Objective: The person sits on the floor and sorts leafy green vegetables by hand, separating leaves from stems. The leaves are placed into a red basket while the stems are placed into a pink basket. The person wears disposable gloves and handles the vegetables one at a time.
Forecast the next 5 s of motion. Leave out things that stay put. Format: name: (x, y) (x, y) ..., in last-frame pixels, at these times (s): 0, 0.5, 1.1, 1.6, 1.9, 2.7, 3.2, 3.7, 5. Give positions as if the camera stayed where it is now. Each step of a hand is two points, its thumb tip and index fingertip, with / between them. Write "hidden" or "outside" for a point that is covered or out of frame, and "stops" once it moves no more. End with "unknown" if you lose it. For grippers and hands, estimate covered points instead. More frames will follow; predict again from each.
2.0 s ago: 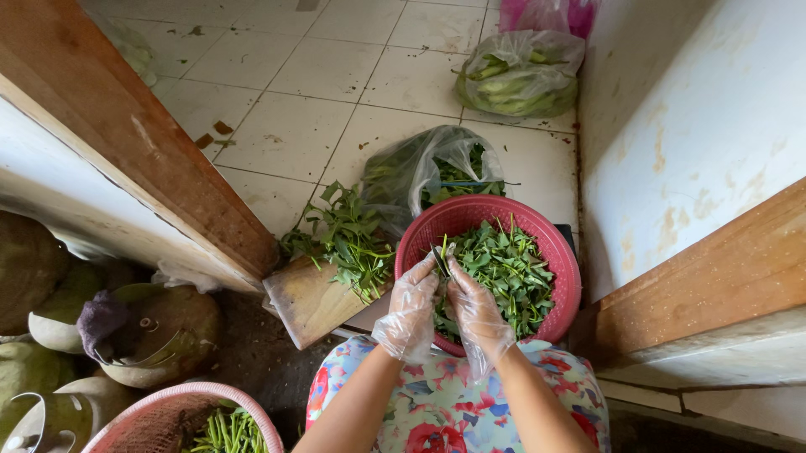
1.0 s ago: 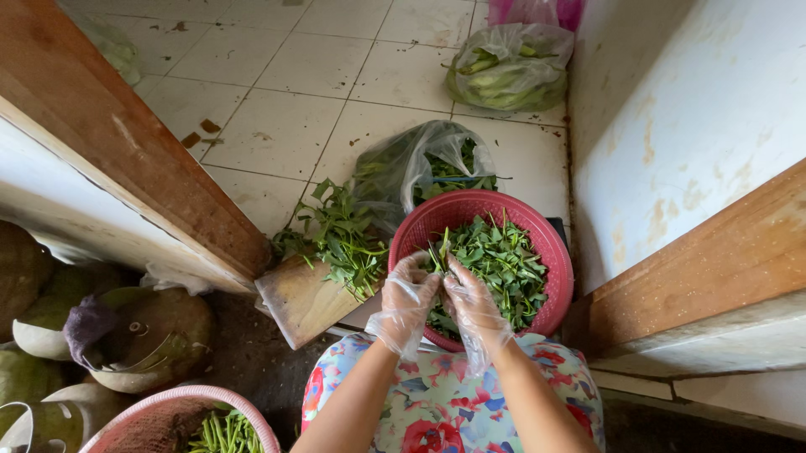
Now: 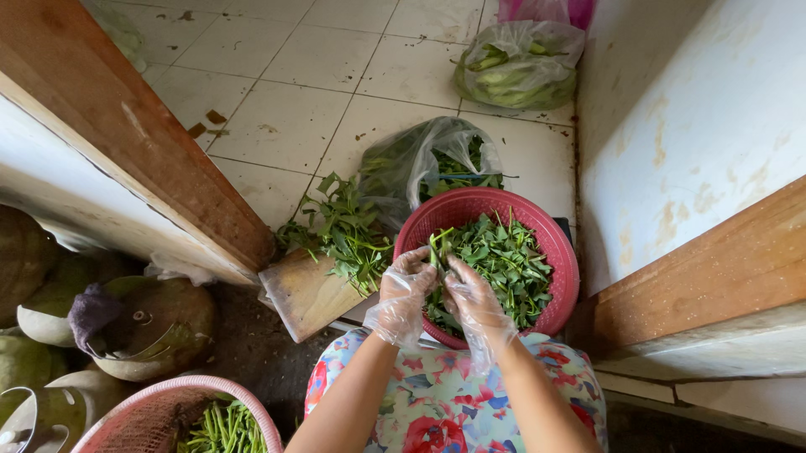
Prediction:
small knife: (438, 263) (472, 245) (436, 262) (460, 250) (450, 259) (450, 250) (441, 253) (438, 253) (455, 280)
short bunch of green stems: (438, 248) (447, 263) (436, 252) (459, 271) (447, 257) (444, 263) (443, 267) (444, 266) hidden
left hand: (434, 267)/(429, 250) (446, 280)/(445, 262) (435, 271)/(437, 253) (454, 290)/(460, 268) (437, 267)/(438, 265) (431, 263)/(432, 261) (436, 266)/(436, 264) (433, 264)/(428, 257) (314, 267)/(311, 255)
right hand: (447, 279)/(445, 258) (471, 259)/(472, 241) (445, 284)/(441, 257) (464, 271)/(461, 243) (459, 274)/(450, 254) (459, 276)/(450, 256) (453, 281)/(446, 256) (452, 280)/(446, 258) (464, 288)/(469, 272)

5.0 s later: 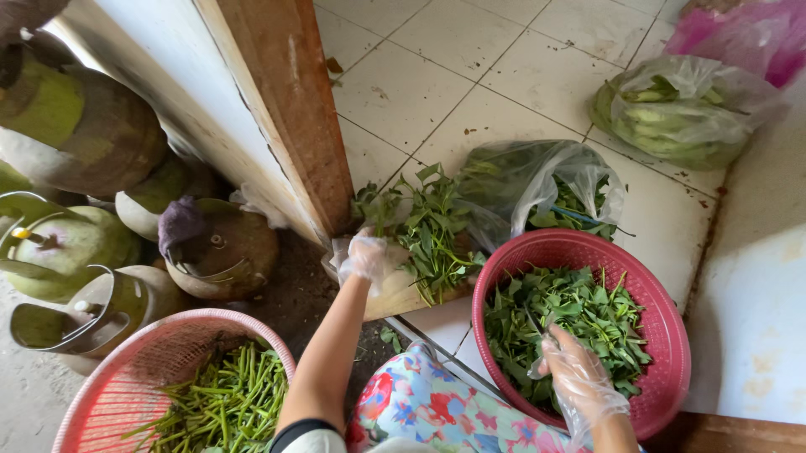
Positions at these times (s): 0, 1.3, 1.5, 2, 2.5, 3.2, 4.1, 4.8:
small knife: (535, 325) (608, 342) (609, 331) hidden hidden (635, 324) hidden (616, 309)
bunch of leafy water spinach sprigs: (379, 216) (586, 337) (587, 322) (553, 297) (542, 301) (598, 295) hidden (576, 274)
left hand: (386, 248)/(386, 235) (532, 338)/(545, 319) (527, 334)/(536, 314) (543, 326)/(542, 315) (543, 336)/(543, 329) (581, 305)/(579, 314) unknown
right hand: (545, 340)/(553, 322) (618, 372)/(600, 338) (612, 363)/(593, 322) (547, 307)/(544, 310) (528, 314)/(530, 317) (646, 338)/(629, 364) (573, 306)/(566, 309) (609, 331)/(608, 304)

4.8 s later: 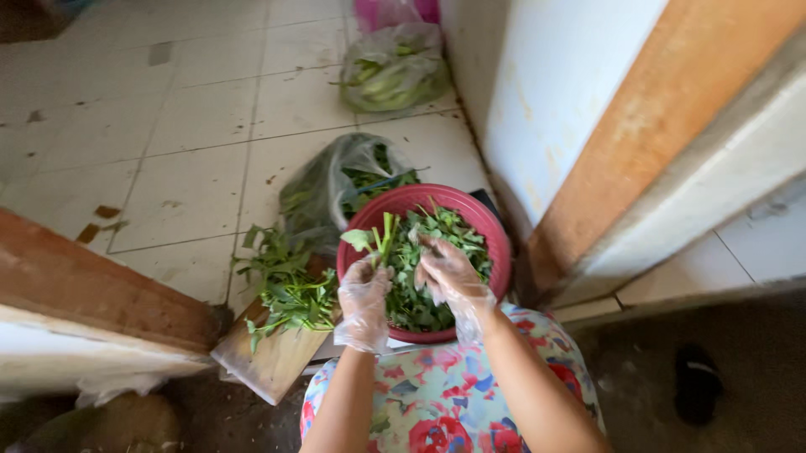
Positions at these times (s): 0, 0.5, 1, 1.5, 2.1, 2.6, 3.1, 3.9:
small knife: (419, 243) (425, 240) (387, 253) (412, 239) (388, 261) (413, 234) (414, 247) (383, 265)
bunch of leafy water spinach sprigs: (380, 242) (398, 255) (378, 246) (400, 253) (382, 251) (398, 255) (409, 263) (376, 254)
left hand: (386, 269)/(380, 255) (394, 278)/(388, 255) (384, 275)/(376, 247) (397, 282)/(396, 251) (385, 271)/(384, 251) (394, 280)/(397, 257) (397, 281)/(403, 262) (379, 270)/(381, 254)
right hand: (424, 261)/(417, 243) (414, 252)/(415, 247) (397, 271)/(392, 251) (410, 255)/(404, 238) (400, 280)/(392, 258) (415, 254)/(409, 241) (414, 253)/(409, 245) (399, 285)/(388, 265)

